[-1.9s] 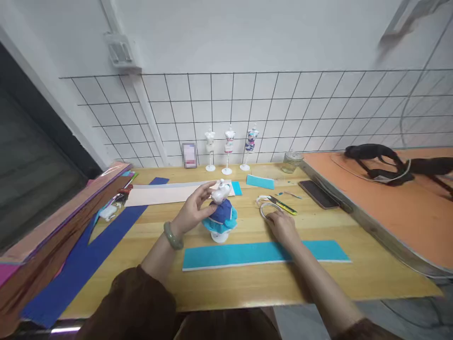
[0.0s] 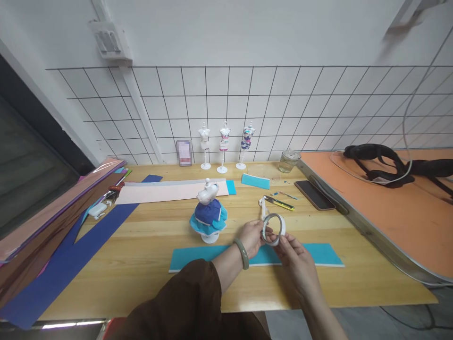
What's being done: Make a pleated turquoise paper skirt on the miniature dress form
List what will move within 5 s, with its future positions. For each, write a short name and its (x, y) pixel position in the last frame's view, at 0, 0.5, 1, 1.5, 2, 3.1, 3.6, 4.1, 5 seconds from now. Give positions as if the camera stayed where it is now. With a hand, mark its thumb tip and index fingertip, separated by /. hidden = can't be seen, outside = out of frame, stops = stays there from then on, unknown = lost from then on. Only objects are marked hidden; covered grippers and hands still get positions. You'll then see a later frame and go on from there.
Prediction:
white tape roll: (273, 229) (254, 227) (239, 241) (240, 271) (231, 273) (247, 291) (249, 297) (256, 303) (349, 338)
yellow and black snips: (280, 203) (273, 201) (296, 208) (302, 210) stops
left hand: (267, 219)/(269, 225) (257, 222)/(257, 224) (246, 237)/(250, 238) (254, 259)/(254, 264) (245, 263)/(248, 265) (253, 272)/(255, 290) (255, 278)/(256, 299) (258, 290)/(265, 303) (262, 297)/(258, 331)
right hand: (279, 238)/(275, 236) (276, 205)/(276, 199) (293, 210)/(293, 205) (280, 236)/(278, 245) (302, 203)/(303, 214) (256, 264)/(246, 257) (260, 271)/(249, 260) (263, 274)/(250, 264) (301, 327)/(281, 329)

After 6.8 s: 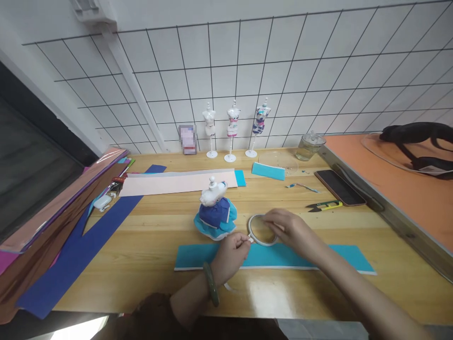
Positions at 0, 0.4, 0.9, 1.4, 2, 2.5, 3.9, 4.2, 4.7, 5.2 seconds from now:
yellow and black snips: (325, 206) (325, 206) (325, 206) (325, 206) (325, 206) (312, 210) (267, 249) stops
white tape backing strip: (228, 285) (233, 299) (238, 295) (240, 294) (241, 288) (252, 284) (249, 289) stops
left hand: (254, 240)/(252, 248) (257, 246)/(258, 249) (261, 249)/(256, 248) (257, 248)/(256, 227) (259, 249)/(258, 225) (259, 249)/(253, 218) (261, 258)/(253, 217) stops
right hand: (265, 222)/(257, 224) (261, 250)/(256, 251) (263, 241)/(260, 250) (262, 243)/(260, 249) (270, 234)/(263, 240) (324, 215)/(313, 211) (266, 248)/(275, 265) stops

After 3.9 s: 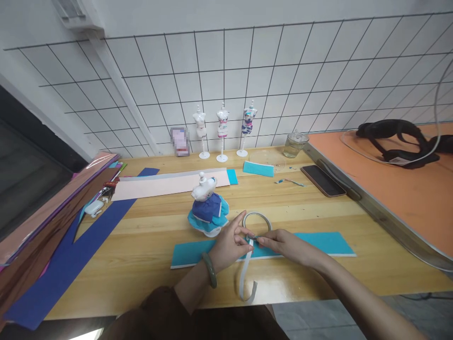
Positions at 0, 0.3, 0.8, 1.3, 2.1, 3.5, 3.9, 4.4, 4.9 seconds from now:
miniature dress form with blue and turquoise skirt: (207, 205) (207, 205) (207, 205) (207, 205) (207, 205) (207, 205) (207, 205) (209, 207) (211, 213)
white tape roll: (256, 225) (256, 225) (256, 225) (256, 225) (260, 224) (294, 198) stops
yellow and black snips: (258, 240) (258, 240) (258, 239) (259, 240) (269, 230) (296, 222) stops
white tape backing strip: (242, 277) (242, 277) (243, 279) (244, 279) (259, 281) (286, 235) stops
left hand: (253, 249)/(245, 212) (253, 250)/(244, 212) (254, 251)/(243, 211) (253, 251)/(242, 210) (249, 249)/(236, 213) (220, 274)/(218, 260) (219, 283)/(220, 254) (199, 216)/(189, 196) (201, 199)/(202, 181)
right hand: (257, 240)/(267, 255) (257, 240)/(265, 253) (257, 240)/(268, 252) (259, 241)/(267, 254) (265, 234)/(260, 228) (242, 285)/(230, 275) (238, 276)/(233, 276) (246, 241)/(241, 241) (230, 221)/(229, 212)

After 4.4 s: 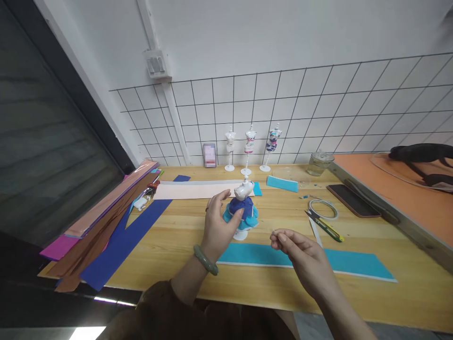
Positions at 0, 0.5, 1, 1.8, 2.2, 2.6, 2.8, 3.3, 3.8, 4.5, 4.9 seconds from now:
miniature dress form with blue and turquoise skirt: (241, 208) (244, 213) (251, 232) (257, 224) (259, 224) (260, 225) (261, 225) (264, 229) stops
left hand: (238, 210)/(231, 193) (243, 195)/(241, 183) (253, 207)/(257, 199) (260, 223)/(258, 198) (256, 218)/(254, 196) (253, 215)/(255, 213) (254, 215)/(256, 214) (257, 218)/(260, 218) (260, 223)/(264, 224) (258, 218)/(259, 217) (262, 226)/(259, 224)
right hand: (279, 234)/(273, 236) (267, 214)/(264, 209) (266, 216)/(271, 201) (264, 215)/(300, 189) (266, 216)/(302, 191) (267, 224)/(268, 216) (267, 222)/(266, 218) (267, 220)/(267, 218) (269, 219)/(272, 220) (268, 220)/(276, 219) (268, 221)/(271, 220)

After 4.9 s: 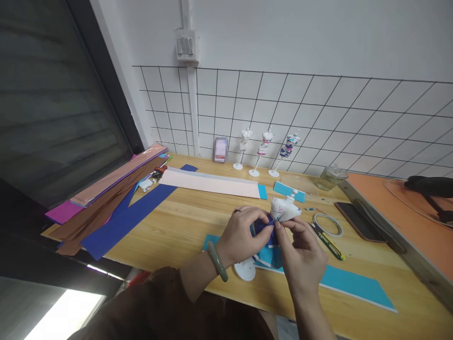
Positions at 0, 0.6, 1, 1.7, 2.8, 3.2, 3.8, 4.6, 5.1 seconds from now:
miniature dress form with blue and turquoise skirt: (270, 235) (264, 236) (261, 236) (259, 238) (257, 249) (254, 244) (228, 189) stops
left hand: (272, 229)/(270, 227) (278, 221)/(277, 204) (273, 216)/(271, 207) (271, 215)/(266, 207) (270, 216)/(266, 217) (270, 214)/(264, 215) (234, 178)/(225, 172) (242, 184)/(230, 163) (238, 181)/(231, 158)
right hand: (279, 225)/(281, 225) (275, 227)/(276, 225) (273, 228)/(273, 223) (274, 229)/(271, 231) (270, 229)/(274, 230) (267, 224)/(273, 228) (284, 235)/(284, 240) (268, 253)/(268, 257) (282, 260)/(280, 262)

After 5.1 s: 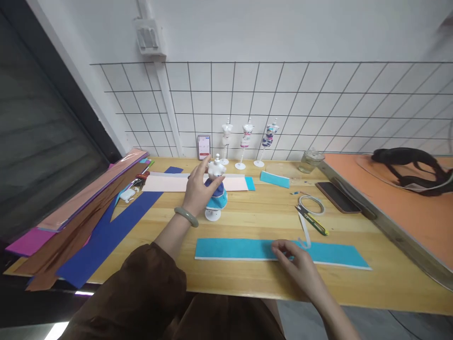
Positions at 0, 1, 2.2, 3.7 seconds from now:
long turquoise paper strip: (280, 250) (283, 248) (223, 241) (223, 249)
left hand: (222, 177)/(212, 155) (189, 235)/(195, 235) (168, 228)/(166, 213) (162, 225)/(160, 213)
right hand: (274, 248)/(273, 249) (262, 243)/(256, 238) (261, 251)/(255, 247) (316, 248)/(320, 258)

